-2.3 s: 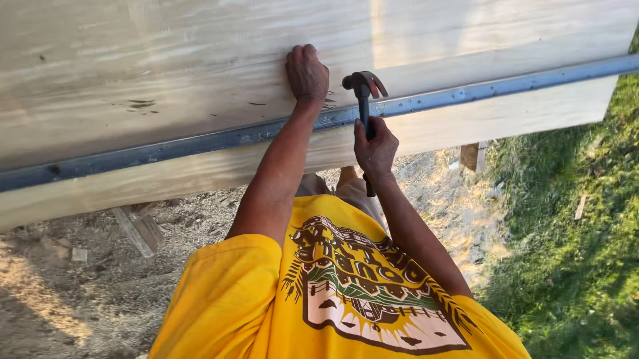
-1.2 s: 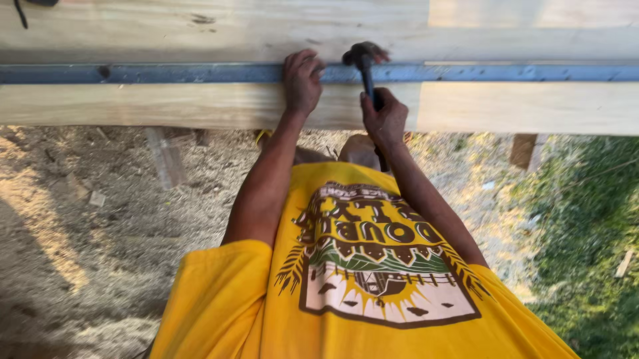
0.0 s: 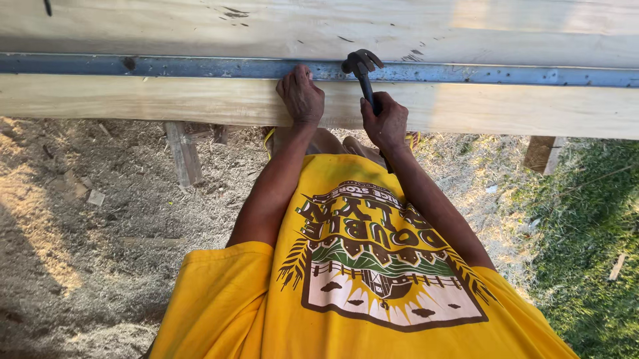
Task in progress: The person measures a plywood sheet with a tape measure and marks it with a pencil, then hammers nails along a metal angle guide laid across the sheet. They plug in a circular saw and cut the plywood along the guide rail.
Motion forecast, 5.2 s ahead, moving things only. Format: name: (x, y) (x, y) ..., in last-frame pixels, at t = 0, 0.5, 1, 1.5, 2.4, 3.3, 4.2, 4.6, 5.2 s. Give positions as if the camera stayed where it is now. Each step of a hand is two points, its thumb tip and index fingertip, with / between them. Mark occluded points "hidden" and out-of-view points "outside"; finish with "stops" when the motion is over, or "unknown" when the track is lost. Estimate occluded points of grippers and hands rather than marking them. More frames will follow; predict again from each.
black claw hammer: (366, 88) (367, 87) (355, 79) (331, 81) (335, 75) (334, 74) (330, 61) outside outside
left hand: (310, 69)/(308, 61) (302, 62)/(302, 58) (302, 66)/(306, 63) (301, 65)/(305, 62) (299, 69)/(304, 61) (294, 69)/(291, 50) (293, 58)/(289, 45) (324, 41)/(309, 16) (308, 92)/(295, 88)
right hand: (364, 100)/(370, 100) (362, 99)/(369, 98) (351, 95)/(359, 93) (331, 99)/(337, 96) (331, 97)/(339, 91) (331, 100)/(339, 90) (327, 79)/(337, 76) outside (308, 99)/(302, 82)

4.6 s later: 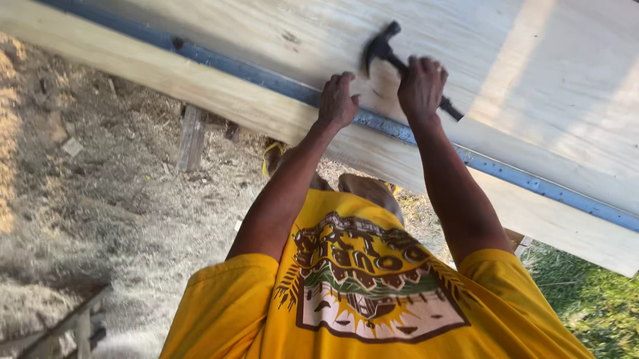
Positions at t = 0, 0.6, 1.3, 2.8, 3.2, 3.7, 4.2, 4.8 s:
left hand: (361, 93)/(356, 69) (332, 129)/(322, 122) (131, 190)/(122, 185) (30, 33)/outside (12, 9)/outside outside outside outside
right hand: (398, 60)/(407, 48) (333, 136)/(333, 121) (103, 191)/(89, 176) outside outside outside outside outside

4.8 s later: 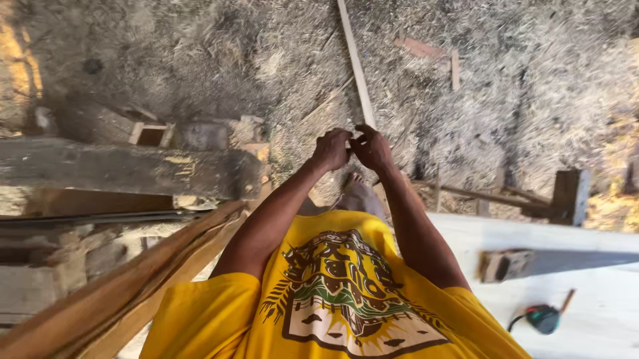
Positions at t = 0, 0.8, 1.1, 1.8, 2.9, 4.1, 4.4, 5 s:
left hand: (353, 147)/(352, 133) outside outside outside outside outside outside outside
right hand: (349, 136)/(356, 121) outside outside outside outside outside outside outside

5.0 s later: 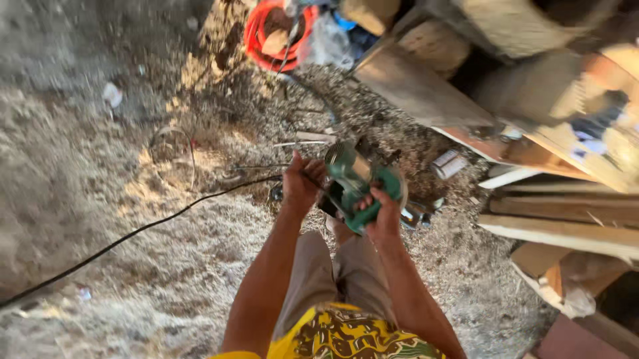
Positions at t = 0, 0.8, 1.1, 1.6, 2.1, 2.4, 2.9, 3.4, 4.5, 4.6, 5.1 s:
green circular saw: (361, 189) (432, 354) outside outside outside outside outside outside outside outside outside
black saw power cord with plug: (318, 185) (406, 351) outside outside outside outside outside outside outside outside outside
left hand: (292, 151)/(308, 162) outside outside outside outside outside outside outside outside outside outside
right hand: (375, 186)/(374, 182) outside outside outside outside outside outside outside outside outside outside

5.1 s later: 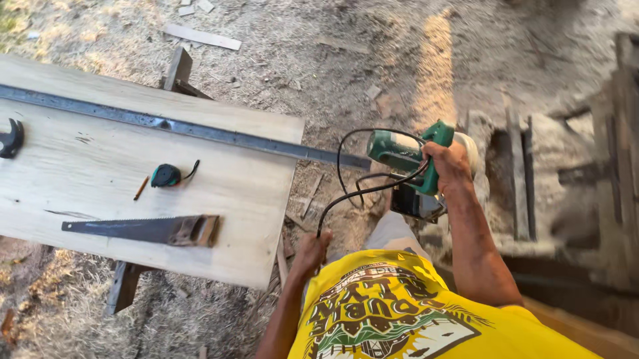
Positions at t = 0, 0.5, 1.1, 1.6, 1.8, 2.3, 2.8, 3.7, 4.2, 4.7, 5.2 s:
green circular saw: (421, 168) (415, 35) outside (241, 22) (215, 43) (199, 155) (215, 177) (223, 109) (223, 109) (223, 109) hidden
black saw power cord with plug: (349, 189) (343, 115) (318, 126) (314, 113) (304, 111) (283, 121) (277, 113) (347, 57) outside outside outside
left hand: (330, 231)/(325, 248) (364, 131)/(369, 141) (316, 72)/(328, 73) (297, 91)/(301, 85) (310, 102)/(310, 95) (271, 109)/(269, 104) (281, 96)/(278, 91) (364, 15)/(365, 16) outside outside outside
right hand: (424, 146)/(425, 149) (391, 44)/(398, 52) (328, 5)/(326, 5) (248, 27)/(232, 34) (226, 51)/(212, 62) (214, 155)/(205, 169) (230, 174)/(224, 190) (320, 93)/(319, 89) outside outside outside

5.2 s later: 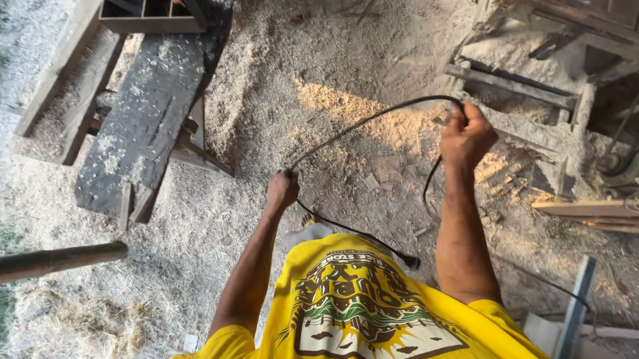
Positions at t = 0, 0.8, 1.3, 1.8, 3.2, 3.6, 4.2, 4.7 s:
black saw power cord with plug: (374, 115) (312, 106) (304, 93) (295, 43) (308, 78) (305, 85) (308, 74) (308, 74)
black extension socket: hidden (185, 9) (185, 9) (185, 9) outside outside outside outside
left hand: (296, 170)/(293, 173) (246, 122)/(247, 127) (320, 131)/(328, 118) (204, 32)/(180, 33) (224, 19)/(241, 15) (222, 6)/(248, 2) (280, 42)/(258, 36) (397, 118)/(396, 115)
right hand: (458, 106)/(455, 104) (365, 103)/(363, 101) (282, 64)/(280, 73) (265, 11)/outside (270, 35)/(276, 52) (268, 33)/(266, 32) (305, 18)/(309, 16) (418, 119)/(420, 122)

